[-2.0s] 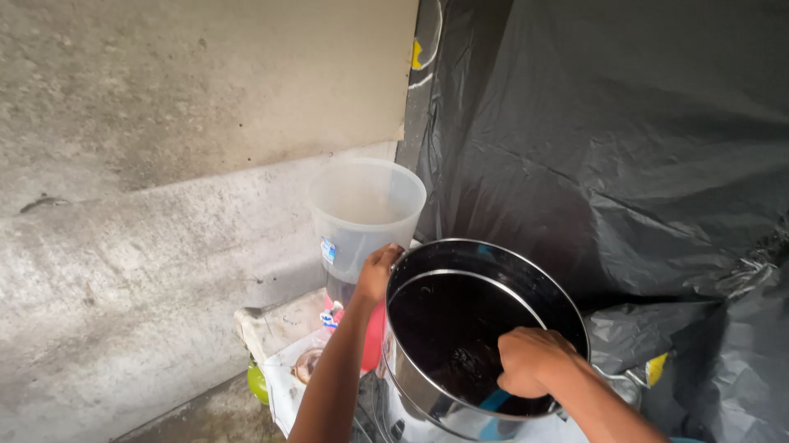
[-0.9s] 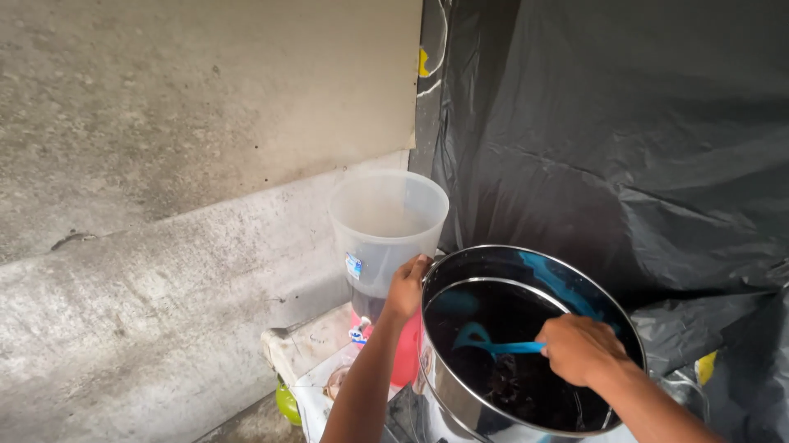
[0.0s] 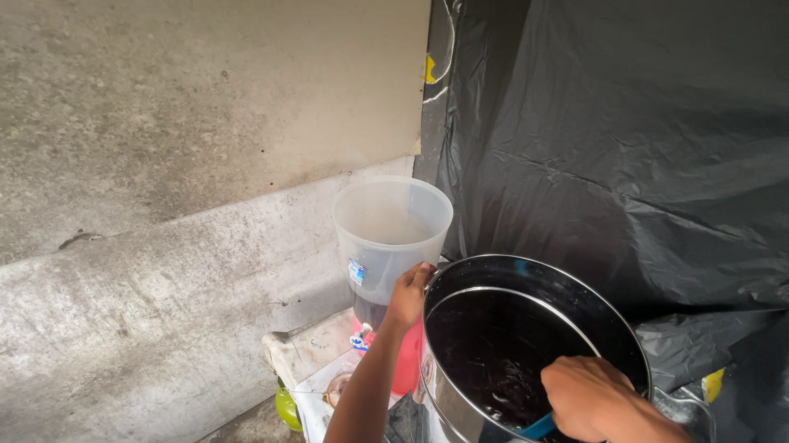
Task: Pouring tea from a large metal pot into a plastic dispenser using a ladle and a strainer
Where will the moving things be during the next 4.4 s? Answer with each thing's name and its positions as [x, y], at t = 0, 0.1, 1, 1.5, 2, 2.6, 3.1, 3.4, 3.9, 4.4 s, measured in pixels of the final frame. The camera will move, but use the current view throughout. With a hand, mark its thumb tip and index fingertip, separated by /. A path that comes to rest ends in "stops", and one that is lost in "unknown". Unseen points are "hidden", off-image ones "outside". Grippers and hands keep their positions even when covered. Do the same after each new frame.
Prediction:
blue plastic ladle: [538, 428] [530, 422] [521, 362] [552, 408] [528, 419] [505, 366] [550, 401] [549, 430] [503, 405] [512, 363]
right hand: [577, 400]/[571, 415] [568, 402]/[572, 413] [561, 363]/[578, 378] [598, 386]/[585, 391] [561, 400]/[575, 404] [543, 365]/[567, 376] [596, 381]/[582, 390] [582, 402]/[573, 409] [524, 398]/[555, 402] [552, 364]/[558, 379]

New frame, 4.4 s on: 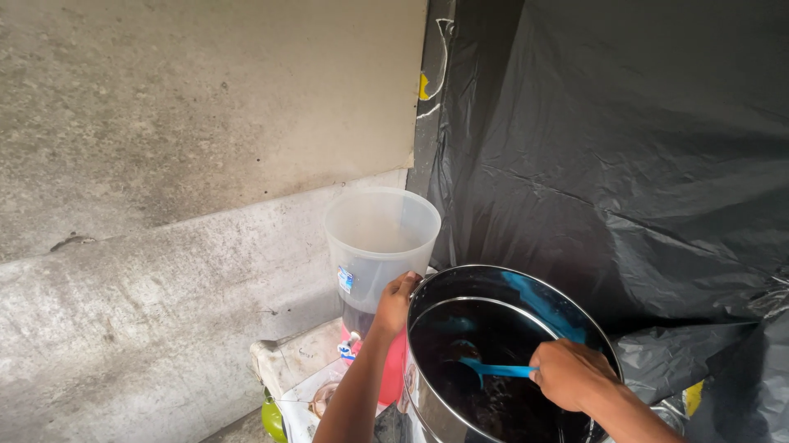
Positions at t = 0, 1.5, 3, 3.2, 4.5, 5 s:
blue plastic ladle: [496, 369] [485, 406] [531, 433] [510, 428] [520, 402] [505, 426]
right hand: [533, 370]/[540, 386] [512, 398]/[533, 406] [532, 424]/[551, 409] [520, 416]/[551, 417] [568, 388]/[554, 400] [547, 411]/[546, 421]

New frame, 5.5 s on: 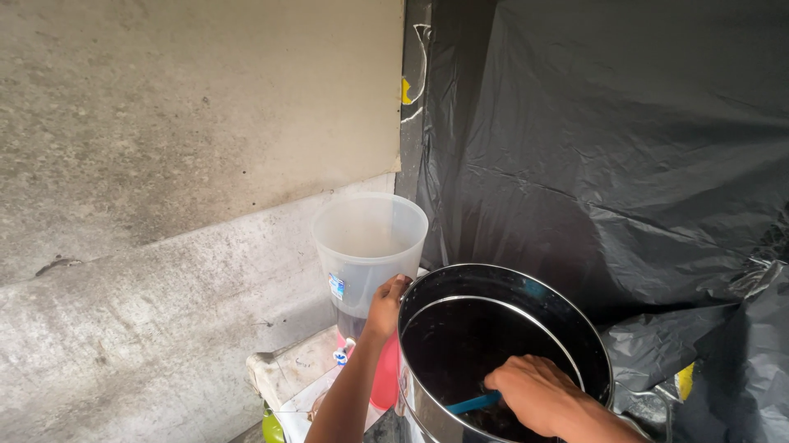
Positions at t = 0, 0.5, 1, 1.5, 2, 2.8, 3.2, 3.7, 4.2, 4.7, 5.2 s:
blue plastic ladle: [472, 404] [469, 365] [517, 397] [499, 402] [479, 407] [497, 379] [527, 420] [509, 428] [469, 401] [474, 377] [519, 398]
right hand: [529, 394]/[496, 404] [533, 371]/[524, 386] [560, 394]/[547, 404] [543, 407]/[539, 418] [503, 400]/[494, 394] [563, 369]/[548, 382] [571, 391]/[559, 398] [539, 411]/[545, 420] [522, 390]/[512, 408] [519, 380]/[525, 392] [533, 389]/[547, 387]

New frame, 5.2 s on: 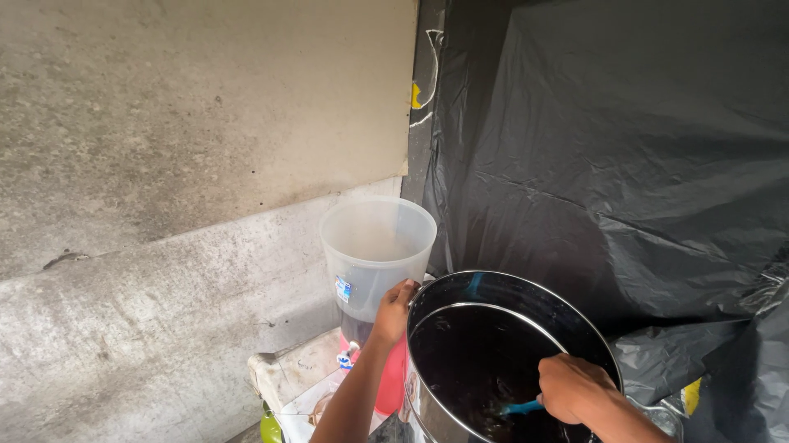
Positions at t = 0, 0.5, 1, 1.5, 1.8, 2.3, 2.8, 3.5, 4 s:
blue plastic ladle: [524, 407] [514, 411] [502, 414] [489, 418] [473, 402] [490, 390] [518, 401] [542, 440] [505, 433]
right hand: [539, 399]/[553, 397] [555, 425]/[564, 423] [540, 434]/[537, 420] [515, 414]/[523, 425] [517, 403]/[515, 419] [550, 397]/[518, 396] [568, 400]/[561, 408] [567, 419]/[566, 430] [537, 423]/[529, 436]

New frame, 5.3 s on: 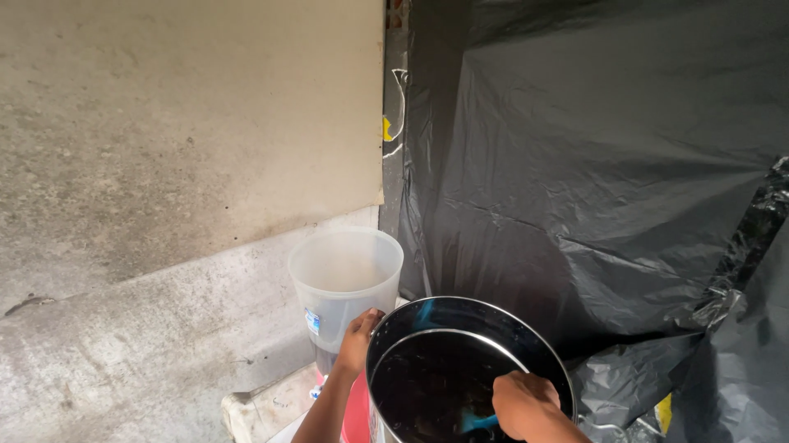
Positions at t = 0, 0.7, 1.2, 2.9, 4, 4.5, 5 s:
blue plastic ladle: [481, 422] outside [465, 433] hidden [486, 413] hidden hidden
right hand: [520, 415]/[515, 419] [524, 441]/[535, 441] [485, 427]/[481, 419] [479, 438]/[488, 430] [533, 414]/[525, 409] unknown

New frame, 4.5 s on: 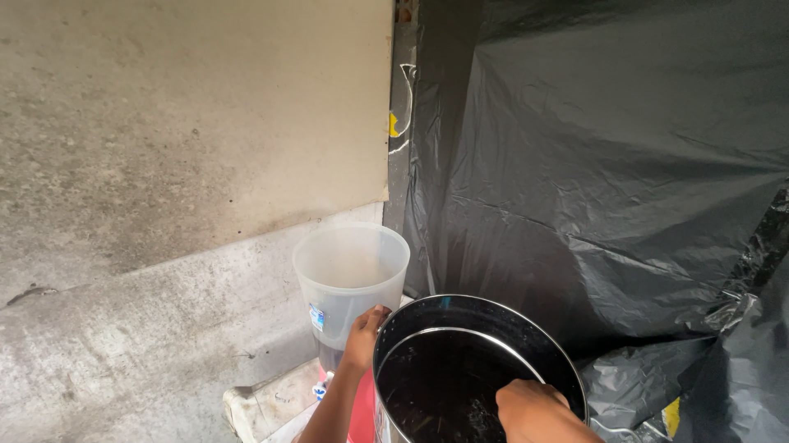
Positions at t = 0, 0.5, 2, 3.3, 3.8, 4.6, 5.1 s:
blue plastic ladle: hidden hidden [494, 436] [443, 402] [483, 414] [468, 419] [456, 424]

